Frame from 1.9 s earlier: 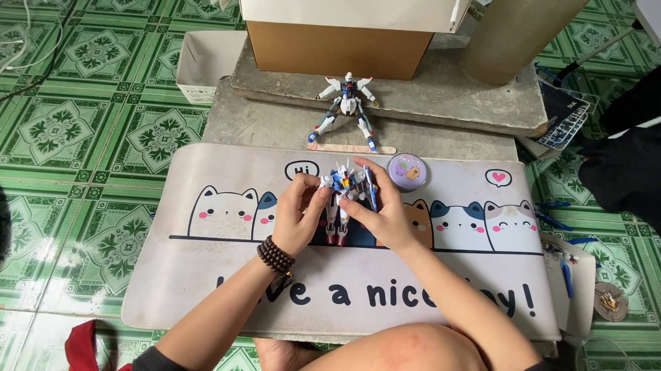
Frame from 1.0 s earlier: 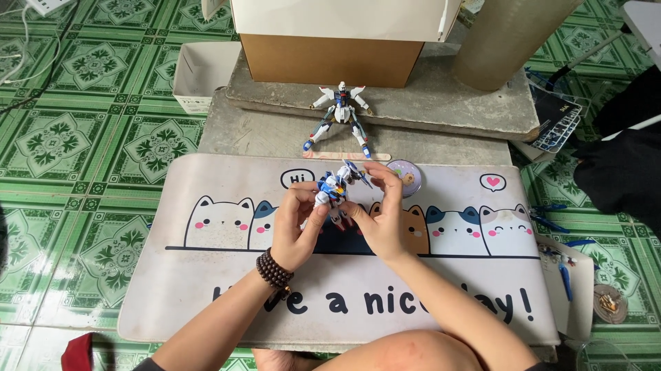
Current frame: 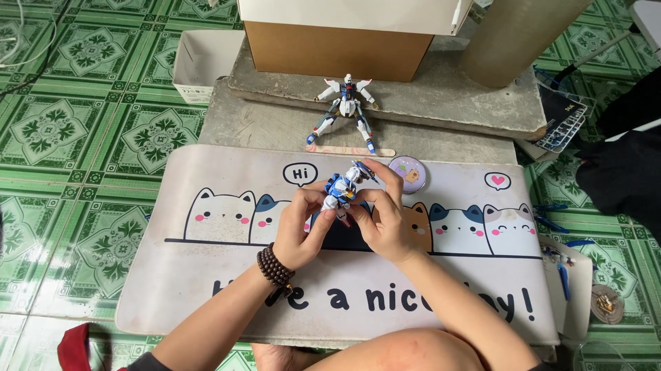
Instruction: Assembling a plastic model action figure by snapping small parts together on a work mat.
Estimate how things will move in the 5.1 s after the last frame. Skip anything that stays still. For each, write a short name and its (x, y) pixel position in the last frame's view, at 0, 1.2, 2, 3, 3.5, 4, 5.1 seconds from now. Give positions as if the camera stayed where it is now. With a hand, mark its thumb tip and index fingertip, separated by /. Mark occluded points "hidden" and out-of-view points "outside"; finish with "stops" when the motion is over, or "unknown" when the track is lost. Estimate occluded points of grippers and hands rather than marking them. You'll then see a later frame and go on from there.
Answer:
left hand: (331, 212)/(324, 202) (326, 214)/(319, 207) (328, 213)/(321, 207) (340, 209)/(327, 195) (348, 215)/(335, 191) (348, 216)/(335, 194) (351, 219)/(336, 195)
right hand: (347, 205)/(356, 200) (343, 220)/(353, 209) (345, 216)/(349, 203) (349, 198)/(355, 197) (355, 194)/(357, 197) (356, 195)/(359, 196) (361, 192)/(360, 192)

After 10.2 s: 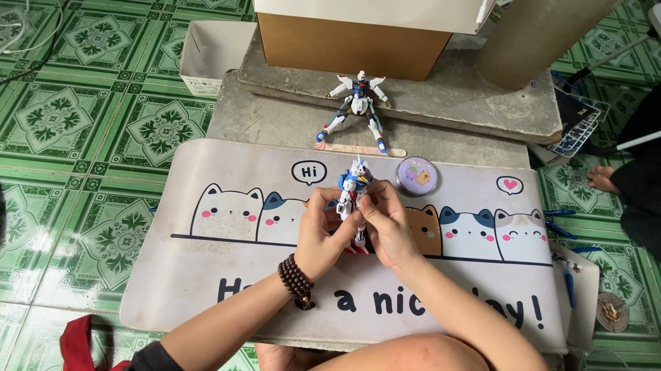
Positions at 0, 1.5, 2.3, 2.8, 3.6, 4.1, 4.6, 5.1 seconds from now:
white and blue robot figure with shield: (353, 199) (354, 204) (354, 201) (354, 199) (347, 194) (342, 189) stops
left hand: (359, 216)/(344, 199) (358, 214)/(347, 199) (355, 211)/(346, 198) (354, 208)/(346, 195) (337, 196)/(343, 181) (327, 185)/(339, 177) (327, 182)/(341, 183) (324, 185)/(331, 191)
right hand: (365, 200)/(367, 191) (367, 202)/(373, 201) (367, 203)/(371, 197) (366, 202)/(370, 199) (347, 220)/(359, 193) (346, 219)/(351, 186) (341, 224)/(353, 182) (342, 227)/(355, 184)

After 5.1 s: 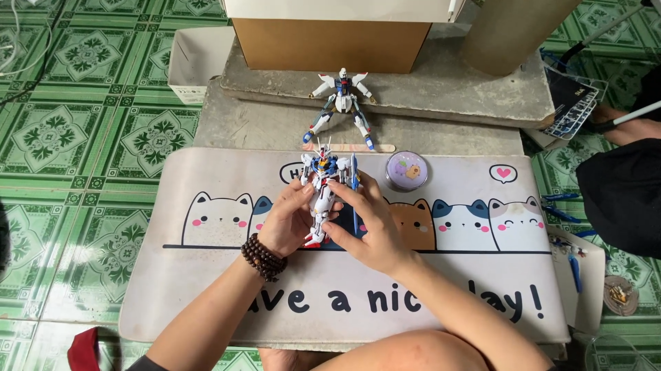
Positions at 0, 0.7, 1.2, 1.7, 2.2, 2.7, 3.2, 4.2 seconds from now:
white and blue robot figure with shield: (323, 192) (321, 192) (328, 190) (339, 199) (340, 201) (341, 204) (331, 194) (334, 191)
left hand: (308, 186)/(316, 192) (311, 184)/(323, 180) (315, 186)/(323, 175) (329, 197)/(336, 186) (332, 206)/(334, 190) (334, 210)/(338, 191) (325, 197)/(321, 187) (323, 205)/(320, 185)
right hand: (326, 227)/(334, 184) (319, 231)/(327, 186) (351, 209)/(375, 156) (353, 198)/(359, 168) (353, 201)/(348, 182) (356, 202)/(348, 186) (369, 191)/(392, 164) (337, 222)/(343, 186)

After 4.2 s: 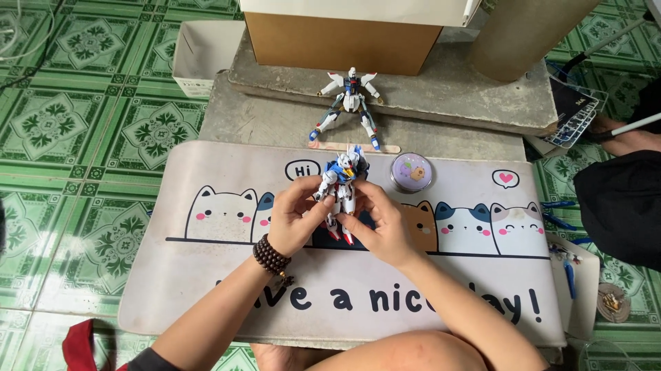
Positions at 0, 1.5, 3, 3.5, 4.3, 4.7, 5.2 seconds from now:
white and blue robot figure with shield: (341, 190) (347, 193) (346, 200) (348, 202) (346, 200) stops
left hand: (329, 202)/(328, 183) (338, 205)/(336, 185) stops
right hand: (343, 220)/(350, 184) (360, 195)/(361, 188) (361, 196)/(359, 188) (359, 203)/(361, 196) (358, 205)/(357, 193) (355, 214)/(354, 186) (361, 201)/(353, 191)

